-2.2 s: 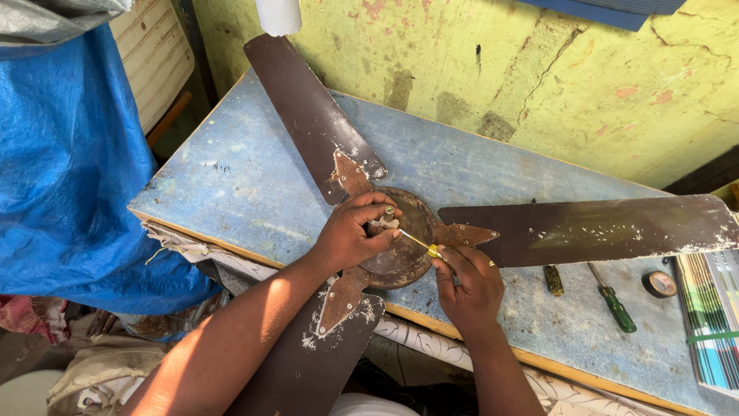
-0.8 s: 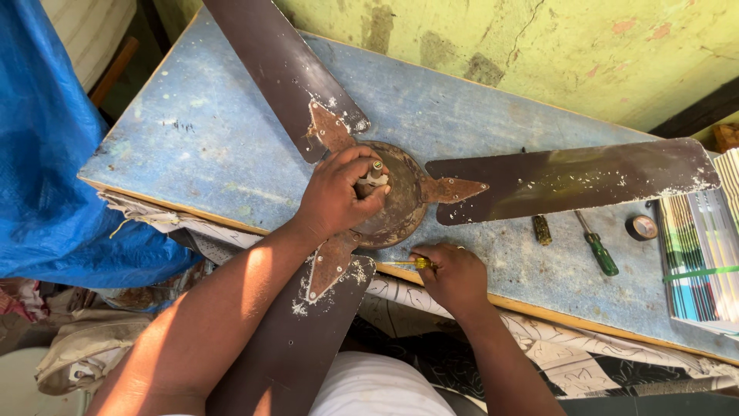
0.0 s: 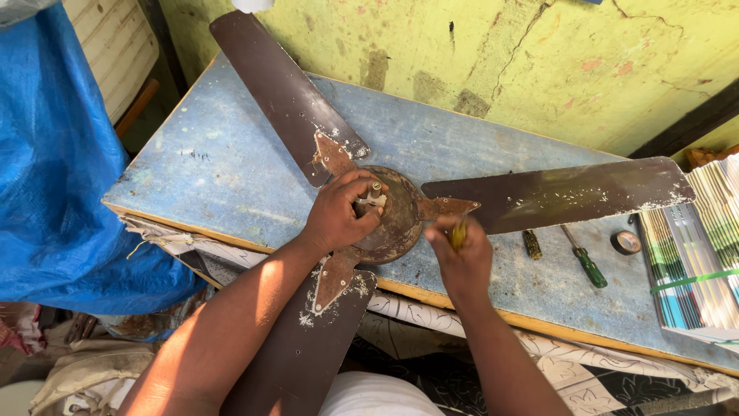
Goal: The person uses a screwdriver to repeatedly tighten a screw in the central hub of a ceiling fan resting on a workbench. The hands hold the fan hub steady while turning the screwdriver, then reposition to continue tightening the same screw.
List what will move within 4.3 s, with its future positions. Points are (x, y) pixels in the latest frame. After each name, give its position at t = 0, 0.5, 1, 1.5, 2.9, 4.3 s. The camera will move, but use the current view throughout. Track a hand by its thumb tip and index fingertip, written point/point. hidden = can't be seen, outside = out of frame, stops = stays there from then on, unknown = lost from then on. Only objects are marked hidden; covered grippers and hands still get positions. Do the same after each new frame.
yellow-handled screwdriver: (458, 232) (426, 188) (429, 190) (435, 215) (412, 214) (422, 221)
left hand: (377, 211)/(381, 189) (392, 213)/(391, 200) (389, 207)/(390, 197) (388, 195)/(383, 191) (391, 203)/(386, 199) (398, 214)/(393, 203)
right hand: (429, 235)/(437, 232) (404, 200)/(418, 196) (409, 201)/(421, 201) (429, 219)/(432, 204) (419, 223)/(408, 204) (407, 218)/(409, 210)

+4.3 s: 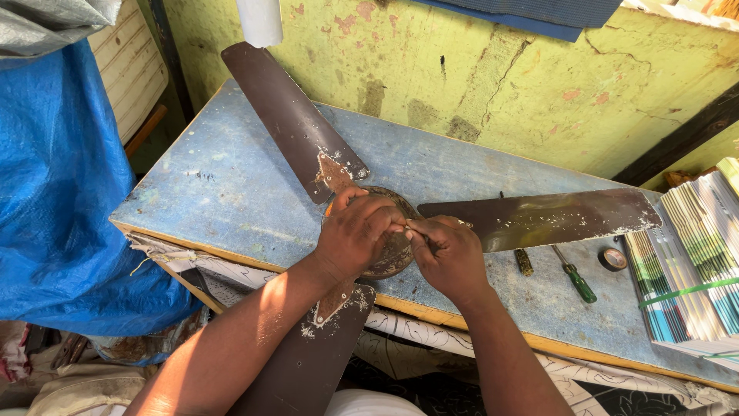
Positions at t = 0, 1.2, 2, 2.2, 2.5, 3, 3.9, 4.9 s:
yellow-handled screwdriver: (423, 236) (421, 241) (421, 241) (424, 252) (429, 267) hidden hidden hidden
left hand: (401, 228)/(396, 217) (398, 231)/(399, 225) (390, 227)/(397, 223) (395, 222)/(394, 217) (397, 221)/(396, 215) (363, 194)/(368, 186) (369, 204)/(370, 202) (370, 203)/(370, 203)
right hand: (408, 232)/(410, 225) (407, 236)/(406, 232) (405, 236)/(405, 231) (406, 235)/(404, 231) (409, 226)/(406, 223) (400, 225)/(402, 224) (390, 224)/(395, 222) (387, 219)/(391, 217)

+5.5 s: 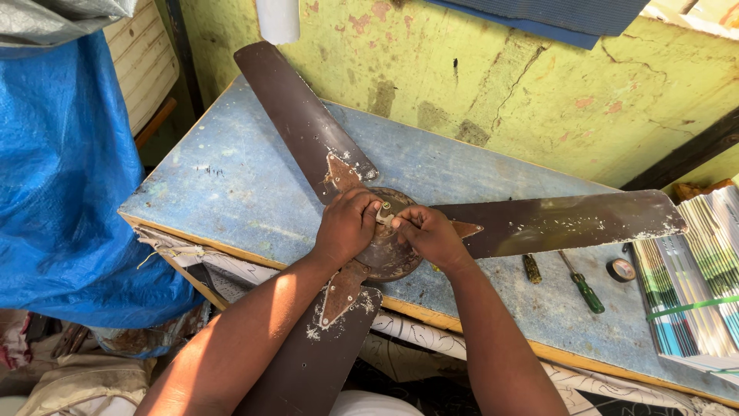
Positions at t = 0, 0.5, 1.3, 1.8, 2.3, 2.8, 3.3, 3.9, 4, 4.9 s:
yellow-handled screwdriver: hidden (432, 259) (434, 254) (435, 254) (436, 257) hidden hidden (429, 265) (427, 265) (414, 273)
left hand: (379, 203)/(376, 205) (373, 207)/(384, 195) (394, 229)/(387, 201) (392, 230)/(386, 201) (381, 232)/(384, 206) stops
right hand: (393, 222)/(396, 226) (394, 221)/(404, 222) (399, 217)/(403, 220) (400, 216)/(402, 218) (410, 214)/(405, 212) (397, 231)/(395, 223) (396, 231)/(399, 224) (411, 217)/(408, 213) (408, 221)/(408, 217) (396, 226)/(408, 211)

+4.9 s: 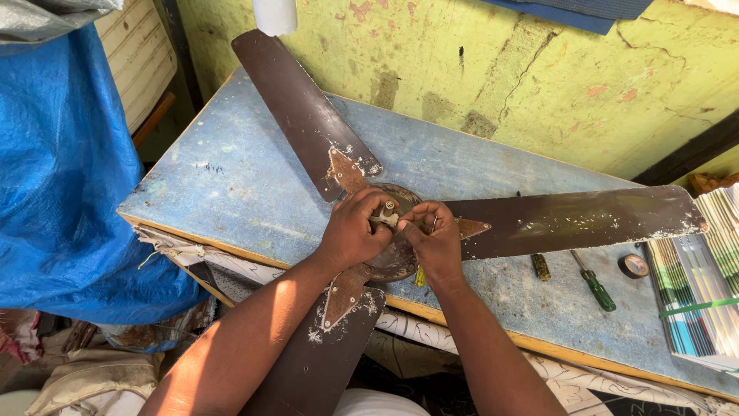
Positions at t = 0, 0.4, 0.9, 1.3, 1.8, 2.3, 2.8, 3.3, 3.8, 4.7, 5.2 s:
yellow-handled screwdriver: (420, 273) (417, 276) (415, 283) (413, 288) (412, 295) (414, 292) (410, 297) (420, 291) (431, 285) (437, 297) (449, 315)
right hand: (401, 225)/(414, 209) (398, 224)/(413, 208) (399, 229)/(414, 207) (396, 247)/(414, 214) (406, 240)/(419, 214) (418, 235)/(419, 218) (409, 241)/(419, 218) (390, 251)/(411, 214) (423, 223)/(417, 206) (447, 242)/(434, 234) (451, 316)/(447, 312)

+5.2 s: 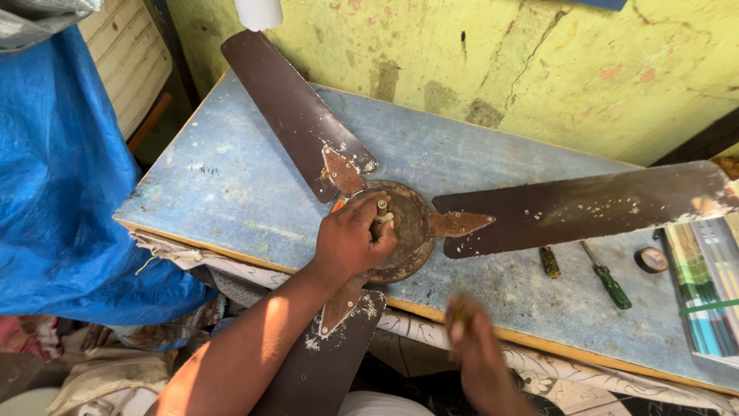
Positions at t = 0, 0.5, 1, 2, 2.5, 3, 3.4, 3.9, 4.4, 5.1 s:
yellow-handled screwdriver: (458, 314) (426, 232) stops
right hand: (460, 316)/(456, 311) (430, 242)/(436, 234) (429, 242)/(433, 237) (429, 240)/(436, 234) (428, 240)/(436, 233) (429, 240)/(437, 231) (430, 239)/(436, 231) (430, 238)/(435, 229) (432, 243)/(436, 226) (428, 243)/(438, 241)

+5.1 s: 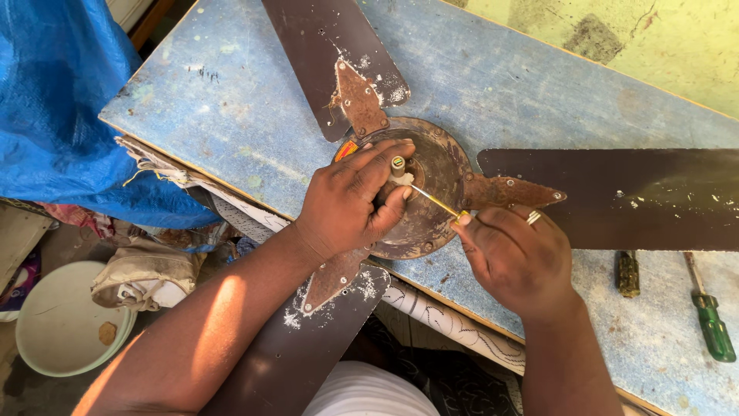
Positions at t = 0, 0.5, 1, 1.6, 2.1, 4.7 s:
left hand: (405, 188)/(406, 144) (408, 192)/(405, 144) (406, 194)/(404, 147) (407, 195)/(401, 147) (408, 195)/(404, 148) (404, 202)/(400, 182)
right hand: (457, 226)/(470, 228) (453, 229)/(472, 218) (463, 215)/(458, 215) (444, 221)/(458, 206) (443, 217)/(455, 207) (383, 348)/(376, 342)

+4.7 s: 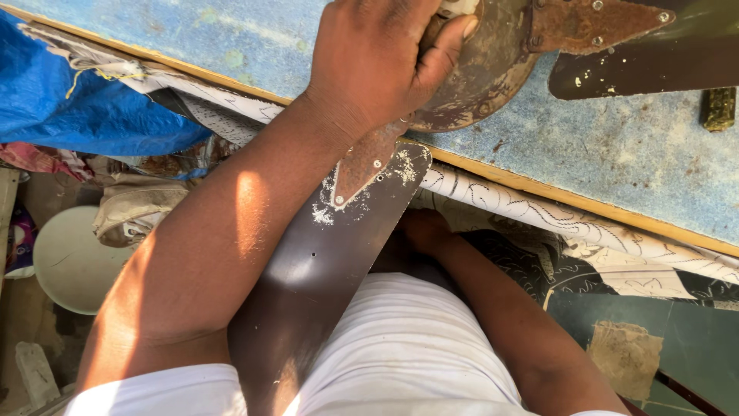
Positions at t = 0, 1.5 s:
left hand: (454, 27)/outside (492, 26)/outside
right hand: (406, 233)/(397, 228) (492, 40)/outside

